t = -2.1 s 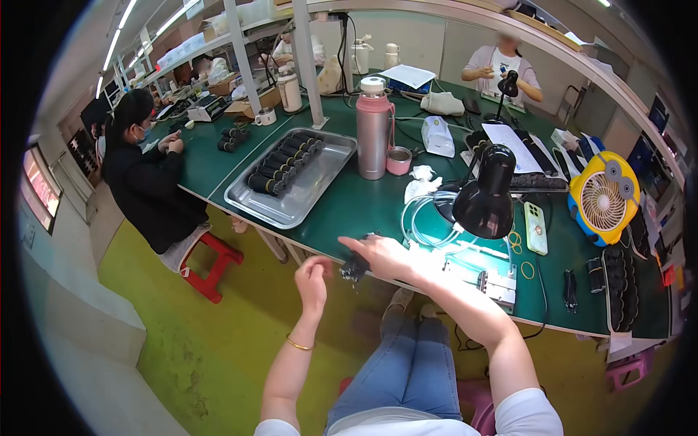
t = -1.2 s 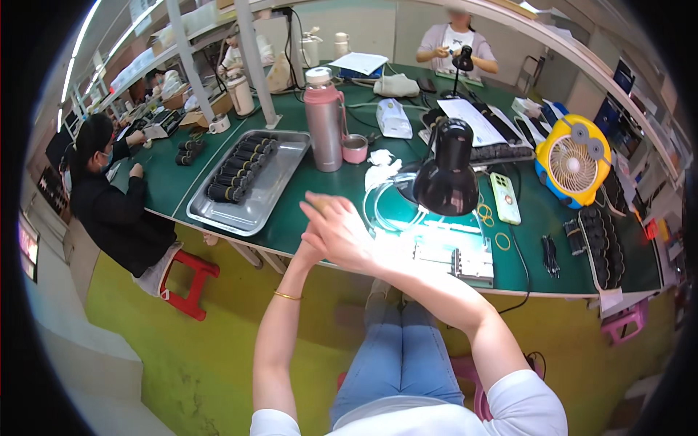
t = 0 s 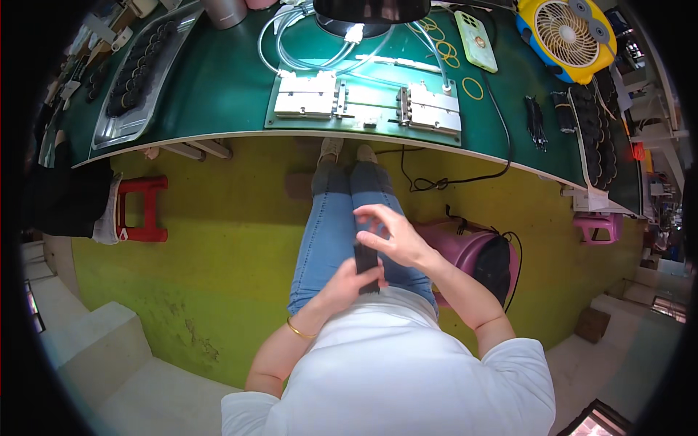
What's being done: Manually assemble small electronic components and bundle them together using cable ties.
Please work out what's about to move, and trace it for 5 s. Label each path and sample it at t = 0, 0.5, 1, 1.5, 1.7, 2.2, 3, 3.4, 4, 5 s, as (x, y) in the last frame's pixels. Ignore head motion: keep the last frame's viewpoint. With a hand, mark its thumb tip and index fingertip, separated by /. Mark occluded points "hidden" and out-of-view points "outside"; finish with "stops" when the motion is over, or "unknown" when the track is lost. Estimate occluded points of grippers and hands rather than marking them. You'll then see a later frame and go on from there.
bundle of black wires: (366, 267) (353, 185) (351, 165) (354, 165) (349, 165) (352, 165) (348, 166) (350, 163) (349, 166) (349, 169)
few loose black wires: hidden hidden hidden hidden hidden (398, 139) (403, 147) (406, 145) (403, 146) (403, 152)
left hand: (381, 271)/(382, 267) (377, 191)/(376, 180) (375, 169)/(372, 157) stops
right hand: (361, 229)/(361, 218) (372, 162)/(366, 170) (374, 134)/(364, 140) (377, 131)/(368, 143) (372, 134)/(364, 148) (376, 132)/(368, 141) (373, 133)/(364, 143) (378, 130)/(369, 141) (374, 132)/(365, 141) (377, 133)/(372, 152)

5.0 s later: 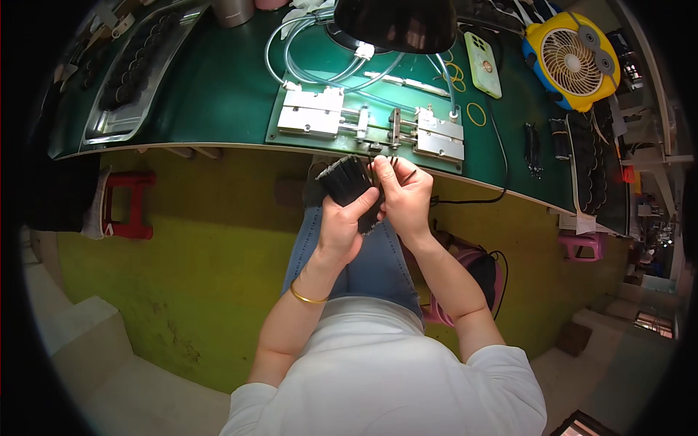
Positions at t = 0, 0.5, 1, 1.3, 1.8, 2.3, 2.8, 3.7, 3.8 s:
bundle of black wires: (351, 190) (348, 217) (358, 229) (358, 224) (355, 223) (358, 201) (353, 191) stops
few loose black wires: (408, 178) (541, 130) hidden hidden hidden hidden hidden hidden hidden
white pen: (407, 84) (407, 84) (406, 81) (503, 12) outside hidden hidden hidden hidden
left hand: (378, 187)/(379, 179) (366, 215)/(364, 213) (377, 232)/(375, 229) (375, 230)/(374, 227) (372, 225)/(371, 225) (380, 205)/(379, 201) (381, 193)/(382, 186) (378, 185)/(377, 180) (377, 186)/(375, 182)
right hand: (383, 156)/(376, 174) (533, 117)/(536, 134) (433, 92)/(435, 87) (505, 36)/(506, 37) outside (387, 195)/(384, 192) (379, 164)/(369, 170) (377, 155)/(368, 167) (375, 157)/(366, 166)

